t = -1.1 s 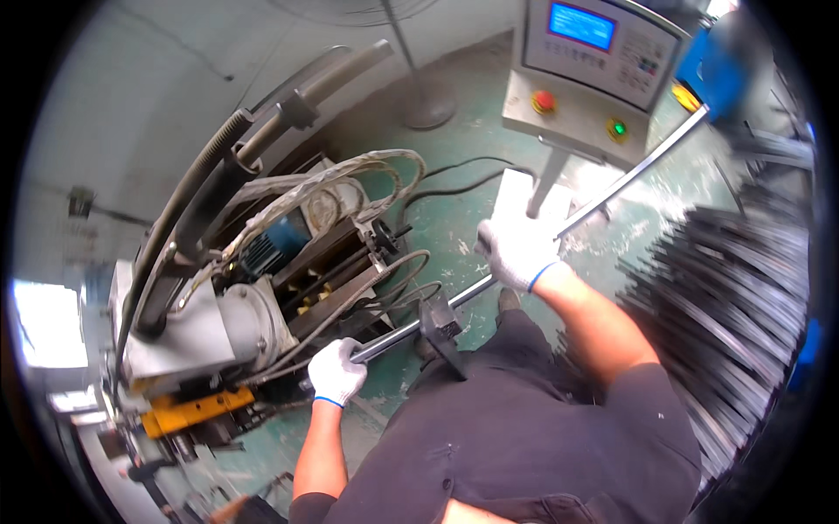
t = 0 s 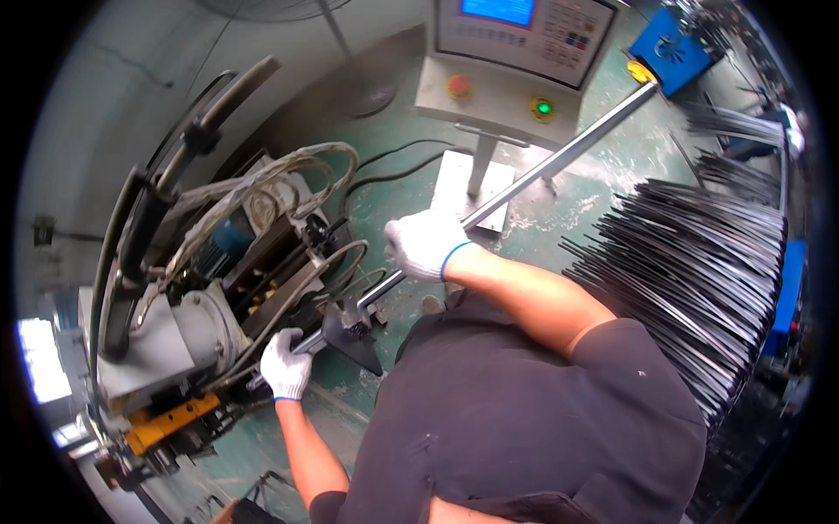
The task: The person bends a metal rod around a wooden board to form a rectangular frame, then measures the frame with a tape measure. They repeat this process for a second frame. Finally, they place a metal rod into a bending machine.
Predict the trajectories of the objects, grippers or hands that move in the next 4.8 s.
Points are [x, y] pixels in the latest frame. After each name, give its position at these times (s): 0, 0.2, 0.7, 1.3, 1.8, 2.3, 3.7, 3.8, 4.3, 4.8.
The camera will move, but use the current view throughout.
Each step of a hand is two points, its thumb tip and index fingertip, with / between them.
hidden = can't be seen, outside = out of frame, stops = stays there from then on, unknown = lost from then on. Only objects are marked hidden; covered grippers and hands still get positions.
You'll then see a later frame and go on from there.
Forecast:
long metal rod with black stop plate: [426, 258] [425, 254] [356, 319] [289, 331] [420, 266] [412, 259] [542, 164] [551, 157] [568, 158] [590, 133]
left hand: [304, 348]/[297, 334] [300, 353]/[296, 337] [309, 383]/[297, 377] [259, 399]/[253, 397] [256, 365]/[258, 359] [219, 355]/[216, 354] [470, 188]/[463, 184] [498, 181]/[493, 173] [596, 101]/[594, 93] [611, 95]/[609, 90]
right hand: [394, 246]/[405, 242] [397, 244]/[403, 242] [404, 238]/[419, 232] [391, 250]/[406, 244] [373, 263]/[387, 260] [360, 280]/[365, 273] [617, 61]/[619, 65] [618, 61]/[621, 65] [626, 51]/[625, 53] [621, 52]/[619, 56]

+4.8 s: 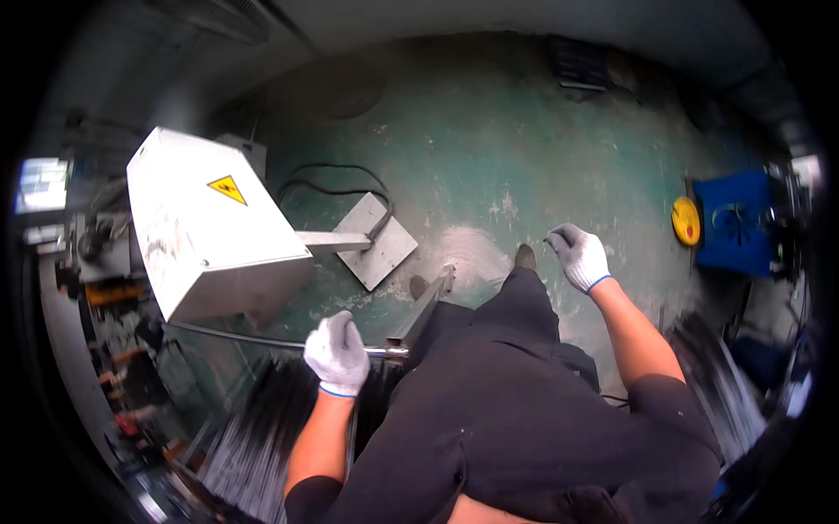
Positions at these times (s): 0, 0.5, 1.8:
long metal rod with black stop plate: [269, 343] [245, 340] [145, 277]
left hand: [345, 323]/[347, 317] [343, 333]/[344, 328] [365, 178]/[366, 182]
right hand: [552, 236]/[554, 237] [511, 163]/[514, 164] [171, 131]/[178, 136]

